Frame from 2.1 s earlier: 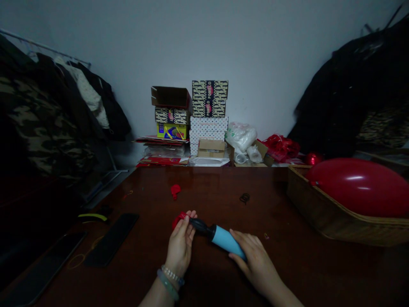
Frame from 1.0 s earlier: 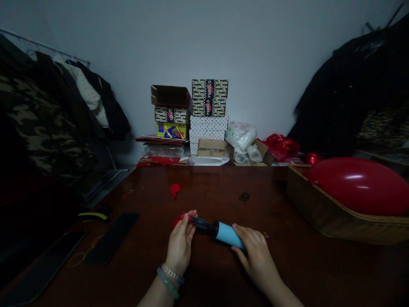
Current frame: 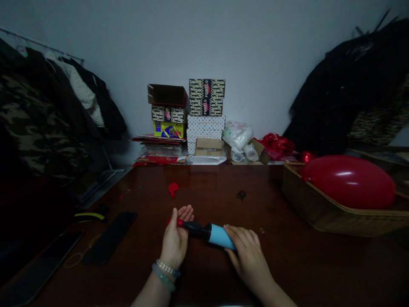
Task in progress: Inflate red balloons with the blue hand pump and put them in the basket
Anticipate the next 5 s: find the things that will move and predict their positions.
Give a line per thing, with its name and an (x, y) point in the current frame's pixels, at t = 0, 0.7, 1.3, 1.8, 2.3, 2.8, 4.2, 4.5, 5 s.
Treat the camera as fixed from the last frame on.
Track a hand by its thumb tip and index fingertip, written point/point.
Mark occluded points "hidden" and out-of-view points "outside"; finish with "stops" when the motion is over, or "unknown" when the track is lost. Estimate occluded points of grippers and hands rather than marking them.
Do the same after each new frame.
blue hand pump: (215, 235) (202, 247) (201, 249) (202, 248) (201, 247) (199, 249) (201, 238) (201, 237) (200, 243)
small red balloon: (176, 223) (151, 233) (152, 234) (151, 234) (153, 230) (153, 231) (141, 228) (134, 223) (147, 213)
left hand: (177, 210)/(184, 209) (162, 208)/(165, 227) (161, 210)/(162, 232) (162, 210)/(163, 232) (163, 208)/(168, 226) (163, 208)/(166, 227) (148, 204)/(157, 220) (145, 203)/(152, 219) (164, 206)/(169, 223)
right hand: (232, 245)/(225, 227) (216, 262)/(212, 240) (214, 267)/(211, 242) (214, 266)/(213, 241) (213, 267)/(213, 241) (214, 270)/(210, 241) (212, 253)/(210, 229) (213, 251)/(212, 228) (210, 260)/(207, 235)

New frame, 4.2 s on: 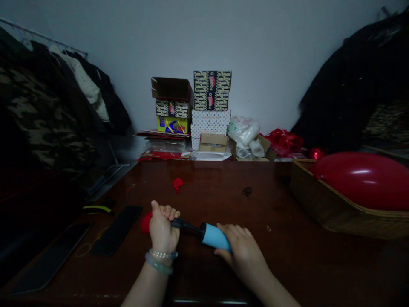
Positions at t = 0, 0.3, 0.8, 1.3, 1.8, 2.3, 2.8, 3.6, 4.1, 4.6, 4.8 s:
small red balloon: (147, 223) (140, 217) (153, 208) (132, 214) (151, 214) (145, 214) (139, 211) (144, 209) (138, 211) (153, 209) (153, 208)
left hand: (154, 199)/(163, 215) (150, 198)/(158, 214) (170, 201)/(175, 219) (153, 199)/(159, 214) (167, 203)/(173, 219) (165, 199)/(168, 216) (158, 199)/(161, 215) (161, 197)/(164, 215) (156, 199)/(159, 214) (170, 201)/(174, 219) (171, 200)/(174, 218)
right hand: (219, 251)/(218, 226) (221, 248)/(219, 225) (217, 258)/(214, 232) (223, 240)/(221, 224) (220, 246)/(218, 234) (217, 253)/(216, 234) (220, 251)/(218, 231) (216, 252)/(216, 231) (220, 247)/(219, 227) (217, 249)/(216, 231) (217, 251)/(216, 231)

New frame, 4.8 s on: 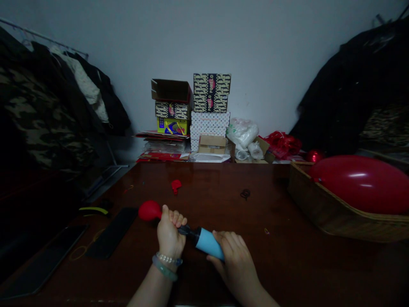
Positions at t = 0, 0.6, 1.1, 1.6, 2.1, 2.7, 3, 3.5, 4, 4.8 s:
small red balloon: (150, 211) (134, 211) (152, 212) (136, 209) (144, 212) (148, 210) (132, 210) (149, 212) (143, 211) (148, 211)
left hand: (168, 202)/(170, 221) (152, 200)/(155, 217) (168, 203)/(171, 222) (156, 200)/(157, 217) (163, 203)/(163, 220) (166, 201)/(166, 220) (152, 199)/(153, 216) (166, 202)/(168, 221) (161, 201)/(162, 219) (166, 204)/(166, 220)

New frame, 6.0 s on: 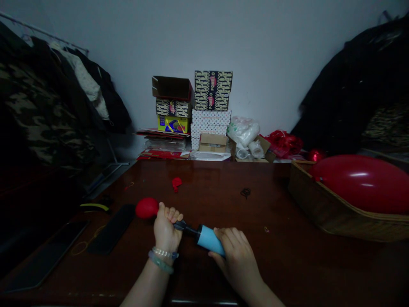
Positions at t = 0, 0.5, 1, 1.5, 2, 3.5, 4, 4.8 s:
small red balloon: (147, 208) (148, 206) (138, 208) (151, 208) (139, 207) (137, 210) (155, 210) (138, 208)
left hand: (166, 200)/(165, 217) (167, 199)/(167, 217) (155, 197)/(157, 214) (169, 200)/(170, 218) (158, 197)/(158, 215) (155, 200)/(156, 216) (173, 203)/(172, 219) (157, 197)/(156, 215)

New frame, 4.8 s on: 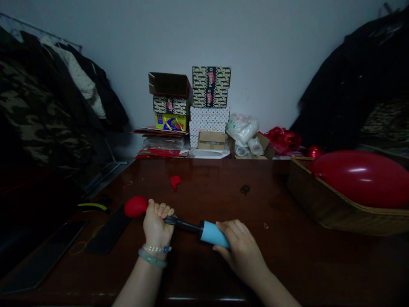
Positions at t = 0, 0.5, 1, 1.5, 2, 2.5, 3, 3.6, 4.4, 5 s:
small red balloon: (135, 207) (151, 205) (133, 204) (145, 203) (142, 203) (137, 203) (151, 203) (136, 203) (147, 202) (138, 205)
left hand: (155, 196)/(154, 213) (169, 199)/(169, 216) (155, 193)/(154, 212) (163, 196)/(162, 214) (162, 195)/(161, 214) (156, 196)/(154, 213) (170, 198)/(169, 215) (156, 196)/(153, 212) (166, 196)/(165, 215) (156, 196)/(155, 214)

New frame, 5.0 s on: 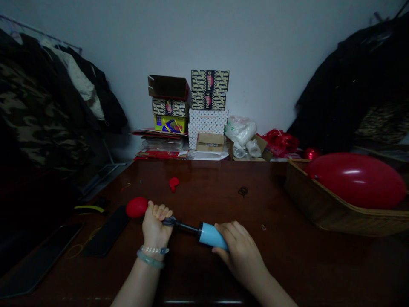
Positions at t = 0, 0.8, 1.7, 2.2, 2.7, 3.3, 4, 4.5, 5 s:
small red balloon: (137, 207) (134, 206) (150, 207) (130, 208) (146, 206) (138, 204) (150, 206) (133, 206) (141, 205)
left hand: (155, 198)/(153, 216) (153, 198)/(151, 214) (169, 200)/(167, 218) (152, 199)/(149, 215) (166, 201)/(162, 217) (159, 198)/(156, 215) (167, 200)/(165, 218) (153, 198)/(151, 215) (161, 199)/(158, 216)

